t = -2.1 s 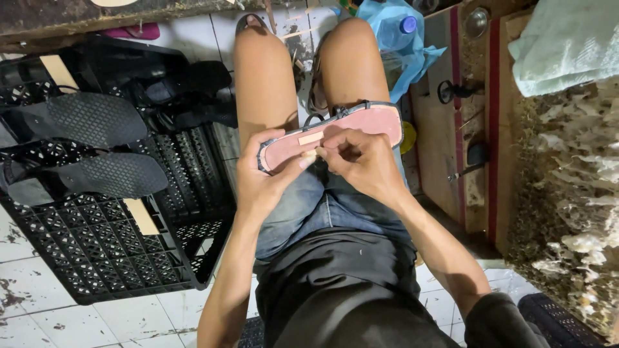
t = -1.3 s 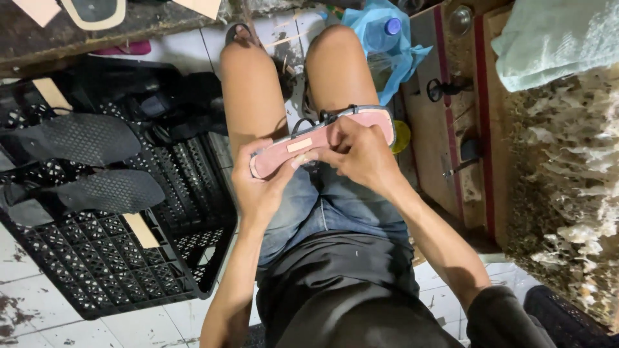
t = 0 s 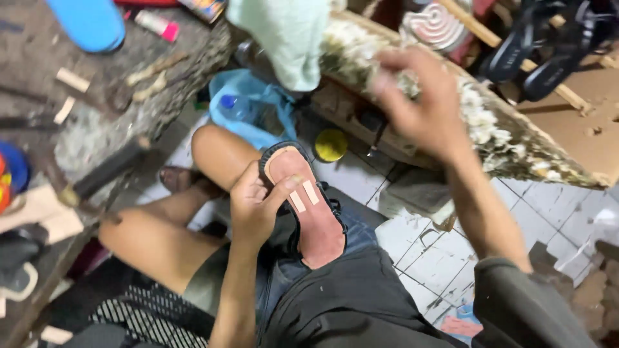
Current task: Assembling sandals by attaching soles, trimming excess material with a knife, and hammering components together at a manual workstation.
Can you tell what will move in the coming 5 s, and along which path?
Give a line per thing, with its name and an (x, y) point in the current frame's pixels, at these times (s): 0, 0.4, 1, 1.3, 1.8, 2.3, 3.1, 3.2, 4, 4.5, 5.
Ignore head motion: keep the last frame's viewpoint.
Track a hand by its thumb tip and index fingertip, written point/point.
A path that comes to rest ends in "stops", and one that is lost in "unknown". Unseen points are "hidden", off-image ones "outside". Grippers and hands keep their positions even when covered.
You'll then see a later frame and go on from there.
black strappy sandal with pink underside: (308, 208) (331, 189) (322, 184) (309, 207) (247, 233) (208, 282) (212, 345) (216, 341) (233, 332) (222, 332) outside
black rubber sole with block heel: hidden outside outside (352, 176) (327, 268) (314, 281) (301, 296) (301, 296) (297, 298) (293, 302) (270, 338)
small beige strip: (297, 201) (320, 180) (312, 177) (298, 196) hidden hidden hidden hidden hidden hidden hidden
left hand: (295, 178)/(286, 170) (316, 161)/(307, 155) (309, 155)/(294, 156) (289, 168)/(279, 177) (251, 232)/(234, 219) (212, 280)/(181, 251) (179, 320)/(200, 280) (182, 318)/(202, 279) (179, 327)/(198, 284) (222, 344)/(188, 304) outside/(181, 331)

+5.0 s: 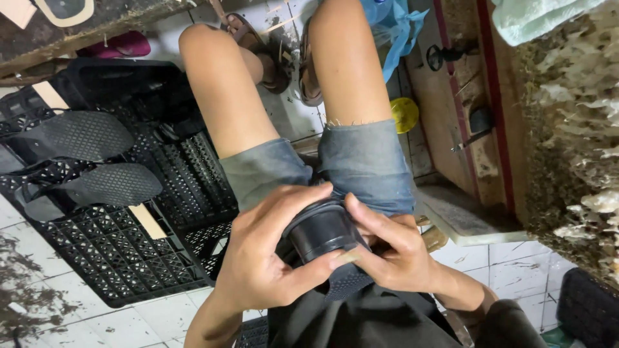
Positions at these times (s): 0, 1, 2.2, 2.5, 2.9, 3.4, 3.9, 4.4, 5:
black strappy sandal with pink underside: (300, 237) (335, 152) (337, 165) (339, 161) (344, 161) (344, 162) (331, 172) (325, 171) (314, 179)
black rubber sole with block heel: (334, 249) (347, 181) (354, 186) (355, 184) (354, 186) (352, 186) (336, 198) (329, 200) (321, 207)
left hand: (344, 254)/(327, 189) (292, 212)/(272, 184) (327, 210)/(319, 192) (330, 208)/(321, 199) (336, 203)/(321, 207) (337, 206)/(319, 197) (332, 200)/(323, 188) (323, 197)/(309, 185) (319, 204)/(304, 177)
right hand: (340, 248)/(352, 199) (388, 173)/(364, 130) (352, 188)/(359, 174) (353, 184)/(358, 170) (361, 174)/(367, 161) (372, 165)/(376, 151) (358, 180)/(359, 164) (352, 183)/(358, 168) (346, 190)/(353, 180)

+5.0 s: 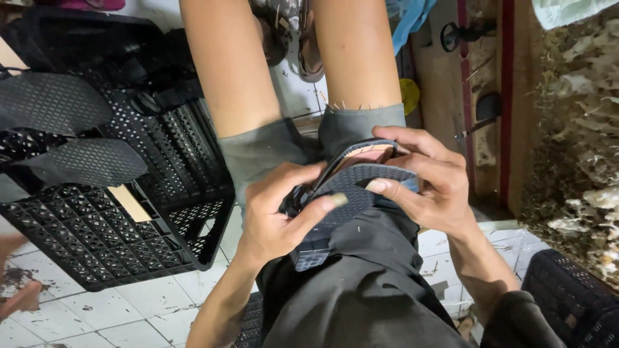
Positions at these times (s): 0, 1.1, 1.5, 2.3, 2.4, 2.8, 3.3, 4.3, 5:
black strappy sandal with pink underside: (334, 169) (326, 185) (310, 199) (285, 204) (296, 180) (295, 172) (299, 160) (308, 124) (314, 122)
black rubber sole with block heel: (340, 201) (337, 210) (332, 218) (283, 201) (255, 185) (267, 190) (284, 183) (308, 143) (322, 140)
left hand: (339, 198)/(325, 167) (321, 210)/(312, 192) (324, 207)/(319, 183) (233, 172)/(240, 188) (193, 177)/(213, 193) (212, 195)/(233, 194) (280, 190)/(253, 151) (304, 142)/(300, 135) (318, 137)/(320, 127)
right hand: (368, 182)/(376, 171) (374, 177)/(383, 167) (355, 181)/(353, 167) (311, 187)/(301, 134) (303, 223)/(314, 149) (290, 208)/(317, 179) (313, 176)/(317, 163) (321, 131)/(328, 135) (337, 129)/(338, 128)

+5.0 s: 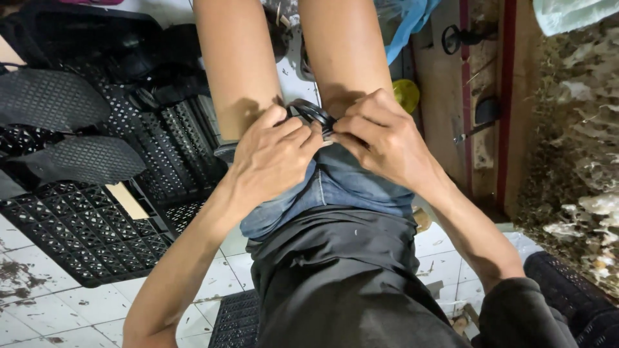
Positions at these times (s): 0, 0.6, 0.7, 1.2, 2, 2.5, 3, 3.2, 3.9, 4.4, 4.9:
black strappy sandal with pink underside: (311, 124) (318, 126) (320, 126) (317, 132) (315, 138) (370, 105) (369, 108) (365, 109) (327, 124) (307, 147) (324, 175)
black rubber sole with block heel: (319, 141) (334, 137) (336, 137) (343, 145) (344, 158) (399, 111) (395, 114) (393, 115) (368, 114) (314, 137) (329, 171)
left hand: (316, 138)/(318, 128) (331, 136)/(322, 137) (326, 137)/(323, 140) (320, 151)/(325, 154) (322, 158)/(327, 158) (367, 227)/(306, 162) (371, 220)/(318, 180) (362, 216)/(325, 180) (324, 187)/(324, 193) (313, 185)/(285, 178) (320, 192)/(307, 209)
right hand: (334, 131)/(336, 130) (364, 157)/(365, 113) (363, 157)/(365, 113) (353, 159)/(352, 132) (343, 167)/(342, 141) (401, 168)/(374, 128) (392, 183)/(370, 139) (384, 184)/(368, 142) (363, 193)/(353, 168) (337, 184)/(340, 195) (336, 182)/(346, 190)

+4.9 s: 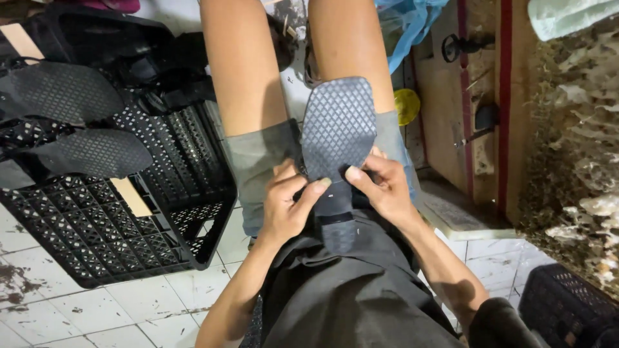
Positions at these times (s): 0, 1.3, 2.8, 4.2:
black strappy sandal with pink underside: (332, 166) (293, 142) (305, 144) (323, 241)
black rubber sole with block heel: (337, 162) (302, 132) (318, 138) (343, 251)
cobbler's hammer: hidden hidden (398, 130) (462, 251)
left hand: (328, 181)/(315, 198) (293, 124)/(275, 62) (315, 135)/(292, 68) (338, 256)/(347, 226)
right hand: (343, 174)/(353, 183) outside (354, 142)/(361, 119) (402, 280)/(405, 244)

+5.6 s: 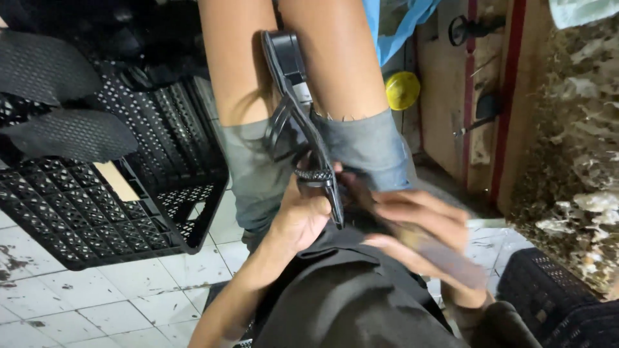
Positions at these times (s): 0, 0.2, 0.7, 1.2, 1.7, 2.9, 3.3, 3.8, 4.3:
black strappy sandal with pink underside: (300, 135) (305, 137) (294, 135) (300, 142) (302, 139) (295, 129) (294, 134) (308, 147) (316, 160)
black rubber sole with block heel: (311, 130) (316, 132) (306, 127) (312, 137) (314, 134) (307, 124) (305, 120) (322, 143) (322, 155)
cobbler's hammer: (411, 234) (416, 252) (389, 189) (407, 191) (411, 184) (375, 128) (357, 97) (385, 210) (401, 152)
left hand: (335, 209)/(329, 162) (338, 210)/(322, 174) (319, 199)/(318, 170) (317, 195)/(324, 173) (325, 191)/(327, 169) (310, 145)/(323, 153) (311, 147)/(320, 156) (274, 133)/(263, 100) (317, 166)/(304, 71)
right hand: (366, 239)/(377, 214) (377, 247)/(385, 234) (348, 200)/(350, 187) (367, 200)/(369, 181) (370, 198)/(372, 174) (338, 138)/(343, 123) (319, 122)/(323, 100) (346, 214)/(352, 195) (360, 162)/(362, 148)

